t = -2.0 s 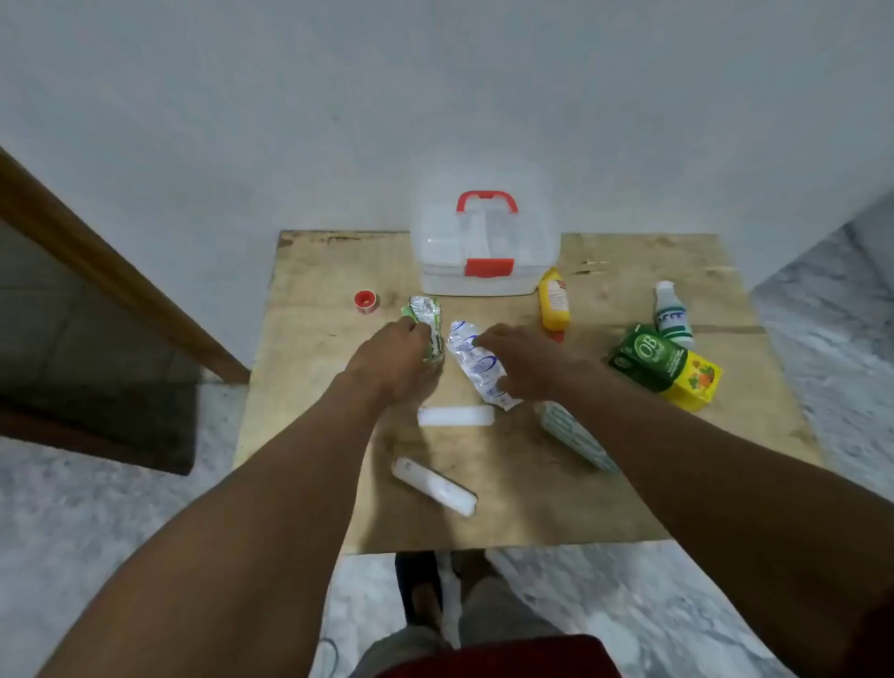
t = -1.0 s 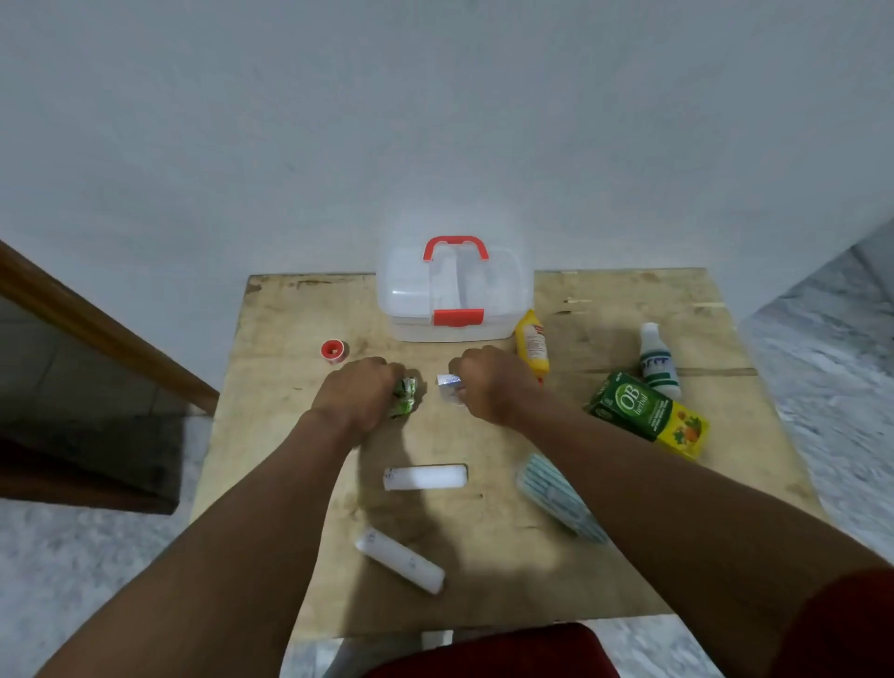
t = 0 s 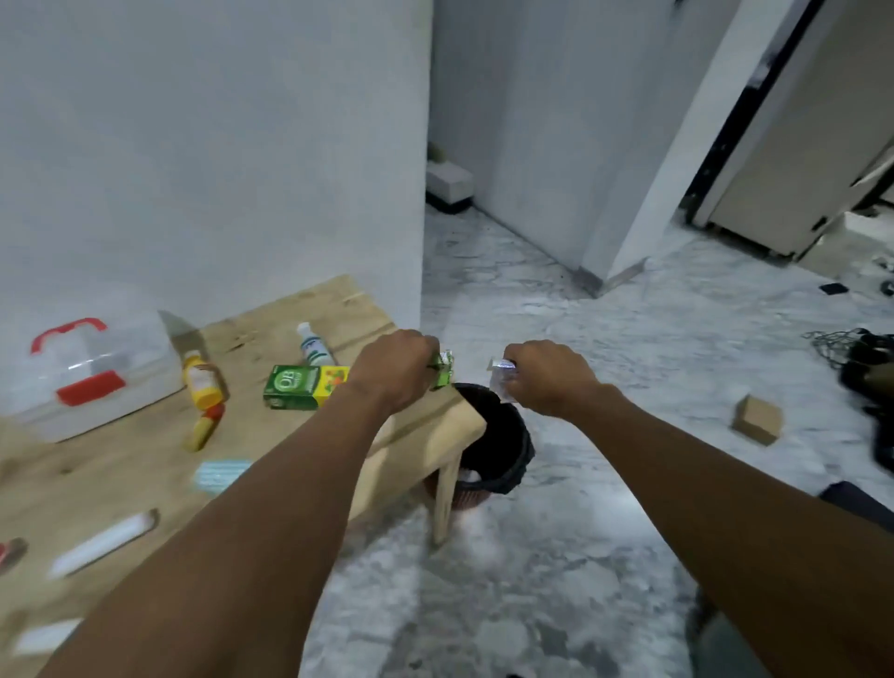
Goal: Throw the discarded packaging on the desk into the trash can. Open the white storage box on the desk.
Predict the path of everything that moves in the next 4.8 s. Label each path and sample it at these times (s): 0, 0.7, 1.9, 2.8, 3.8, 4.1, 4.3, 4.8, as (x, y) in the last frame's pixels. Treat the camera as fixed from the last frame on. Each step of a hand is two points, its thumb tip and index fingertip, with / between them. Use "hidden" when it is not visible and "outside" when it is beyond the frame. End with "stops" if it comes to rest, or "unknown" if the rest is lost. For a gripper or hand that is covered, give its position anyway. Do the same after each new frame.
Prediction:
green and silver foil wrapper: (443, 368) (534, 330) hidden hidden hidden hidden hidden hidden
white and blue wrapper: (501, 372) (567, 319) (486, 409) hidden hidden hidden hidden hidden
left hand: (431, 368)/(428, 356) (530, 327)/(519, 325) (493, 422)/(479, 415) (418, 232)/(389, 231) (99, 487)/(68, 485) outside outside (20, 395)/(22, 372)
right hand: (507, 373)/(514, 369) (571, 321)/(569, 317) (506, 401)/(498, 395) (430, 211)/(417, 200) (178, 422)/(180, 405) (96, 399)/(112, 400) (80, 388)/(90, 395) (82, 375)/(80, 403)

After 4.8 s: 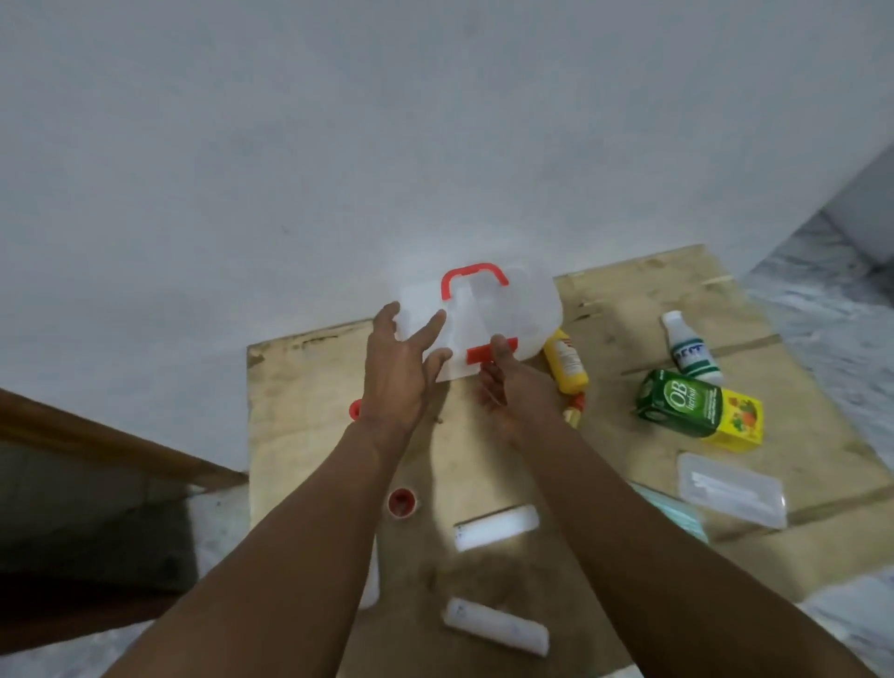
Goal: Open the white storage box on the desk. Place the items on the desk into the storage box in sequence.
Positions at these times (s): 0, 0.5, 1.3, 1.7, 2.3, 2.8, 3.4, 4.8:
white storage box with clear lid and red handle: (478, 322) (478, 321) (476, 321) (484, 341) (487, 355) stops
left hand: (443, 349)/(437, 319) (441, 350)/(436, 316) (450, 348)/(430, 312) (466, 383)/(395, 339) (483, 398)/(421, 361) (478, 395)/(414, 362) (473, 397)/(404, 365) (504, 402)/(428, 347)
right hand: (492, 338)/(478, 365) (492, 335)/(501, 340) (514, 338)/(516, 319) (529, 368)/(528, 346) (535, 360)/(531, 349) (551, 229)/(546, 228) (537, 225)/(511, 197) (699, 434)/(705, 372)

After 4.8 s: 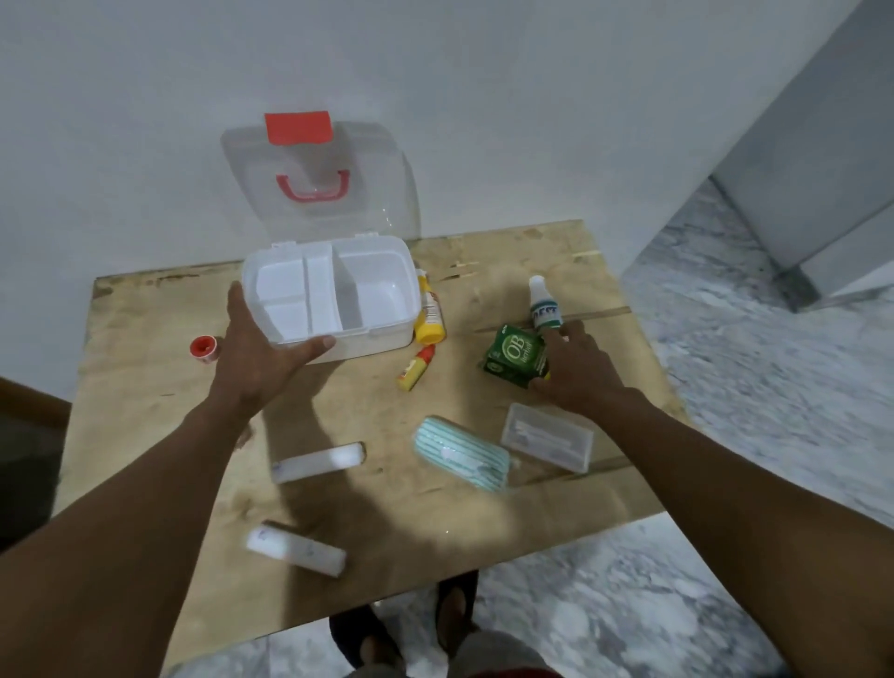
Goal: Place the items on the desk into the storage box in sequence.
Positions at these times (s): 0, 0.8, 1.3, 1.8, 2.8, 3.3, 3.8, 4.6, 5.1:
green and yellow medicine carton: (525, 358) (439, 280) (356, 273) (346, 286) (355, 295) stops
teal striped pack of masks: (462, 453) (462, 453) (462, 453) (462, 453) (462, 453) (459, 450) (423, 322) (358, 320) (355, 324)
right hand: (530, 387)/(546, 331) (460, 319)/(480, 251) (375, 299)/(394, 243) (340, 316)/(351, 277) (484, 399)/(489, 371) (461, 480)/(480, 448) (431, 356)/(448, 310) (355, 329)/(366, 312) (355, 318)/(362, 319)

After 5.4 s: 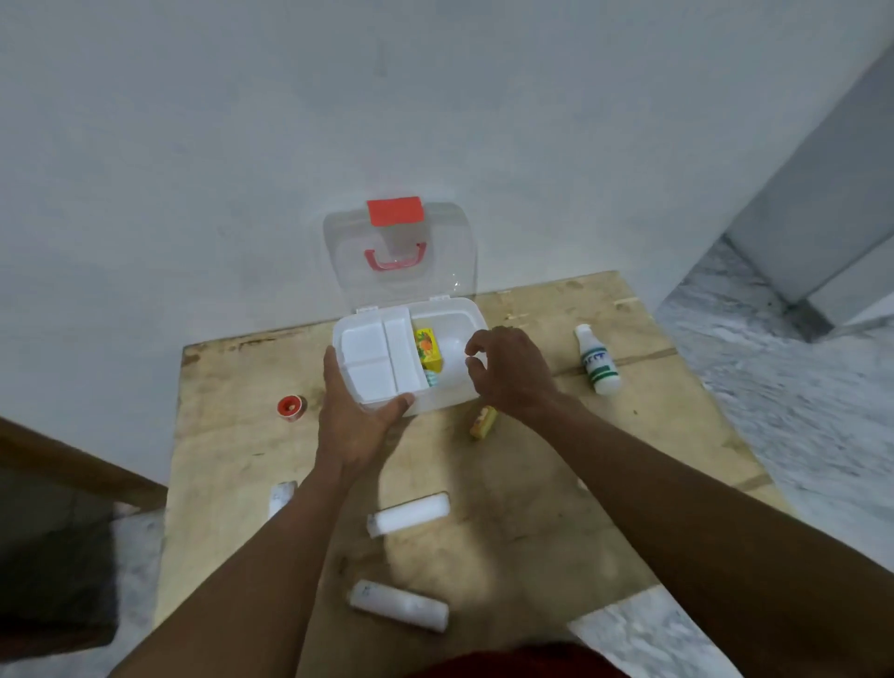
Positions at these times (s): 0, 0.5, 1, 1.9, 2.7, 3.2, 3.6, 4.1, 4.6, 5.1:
small clear plastic case: (606, 477) (606, 473) (598, 459) (473, 329) (428, 341) (431, 344) (431, 344) (431, 344) (431, 344) hidden
yellow bottle with white cap: (504, 375) (504, 375) (504, 375) (504, 375) (504, 375) (504, 375) (504, 375) (502, 359) (519, 348) (505, 313)
left hand: (412, 398)/(352, 340) (412, 400)/(354, 347) (411, 399)/(357, 347) (405, 395)/(356, 340) (415, 395)/(352, 351) (418, 402)/(359, 353) (427, 409)/(368, 348) (434, 394)/(377, 342) (432, 398)/(377, 346) (422, 407)/(362, 350)
right hand: (470, 359)/(469, 350) (598, 504)/(606, 451) (611, 490)/(613, 439) (484, 352)/(499, 314) (423, 360)/(426, 329) (441, 352)/(442, 327) (511, 343)/(515, 330) (487, 340)/(497, 330) (507, 337)/(514, 310) (503, 318)/(516, 275)

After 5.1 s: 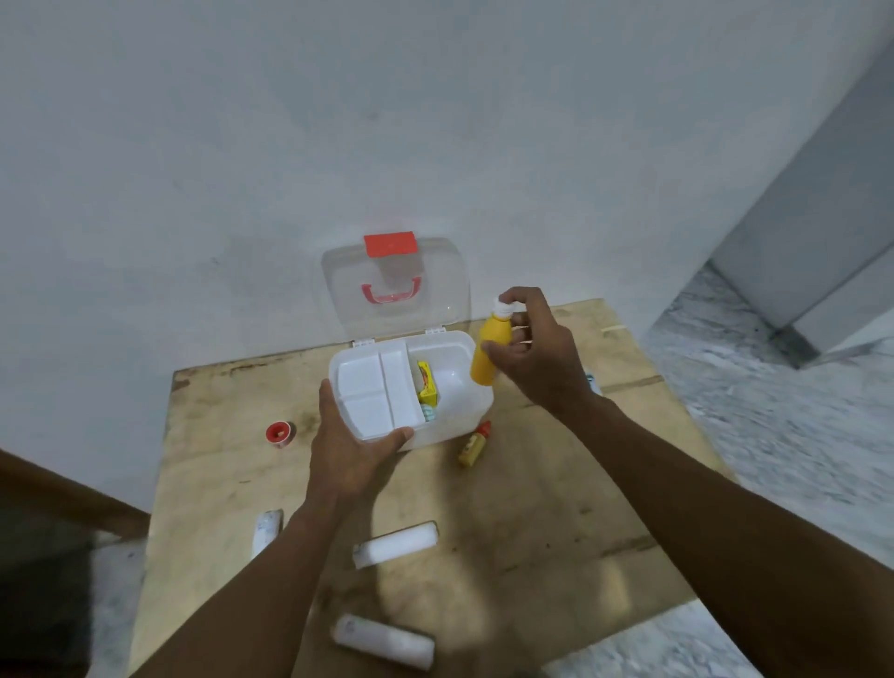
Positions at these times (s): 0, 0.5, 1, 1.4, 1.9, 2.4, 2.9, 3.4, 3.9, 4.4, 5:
yellow bottle with white cap: (492, 343) (451, 366) (441, 364) stops
white bottle with green label: (592, 383) (592, 383) (592, 383) (592, 383) (592, 383) (592, 383) (592, 383) (585, 386) (570, 380) (491, 343) (461, 374)
right hand: (490, 347)/(503, 306) (444, 373)/(443, 337) (451, 373)/(442, 349) (455, 374)/(453, 347) (457, 368)/(449, 338) (449, 372)/(451, 325) (540, 396)/(559, 375) (580, 380)/(576, 358) (560, 376)/(566, 344) (474, 350)/(505, 301) (454, 391)/(462, 353)

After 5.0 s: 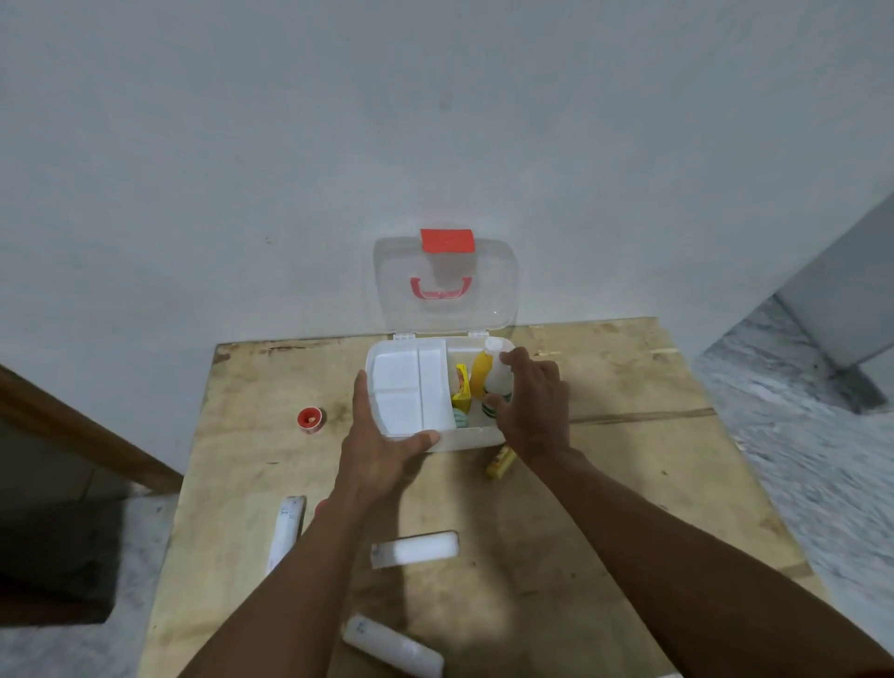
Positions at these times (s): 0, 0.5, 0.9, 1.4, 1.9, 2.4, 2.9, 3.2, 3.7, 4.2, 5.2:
small yellow bottle with red cap: (500, 463) (500, 463) (500, 463) (500, 463) (508, 452) (518, 451) (495, 383) (472, 393) (478, 389) (474, 394) (475, 402)
right hand: (490, 399)/(504, 361) (504, 400)/(507, 364) (498, 397)/(507, 363) (527, 429)/(542, 416) (501, 442)/(521, 439) (511, 448)/(521, 431) (497, 383)/(502, 363) (471, 388)/(474, 384) (471, 392)/(479, 376) (469, 393)/(476, 392) (511, 412)/(531, 389)

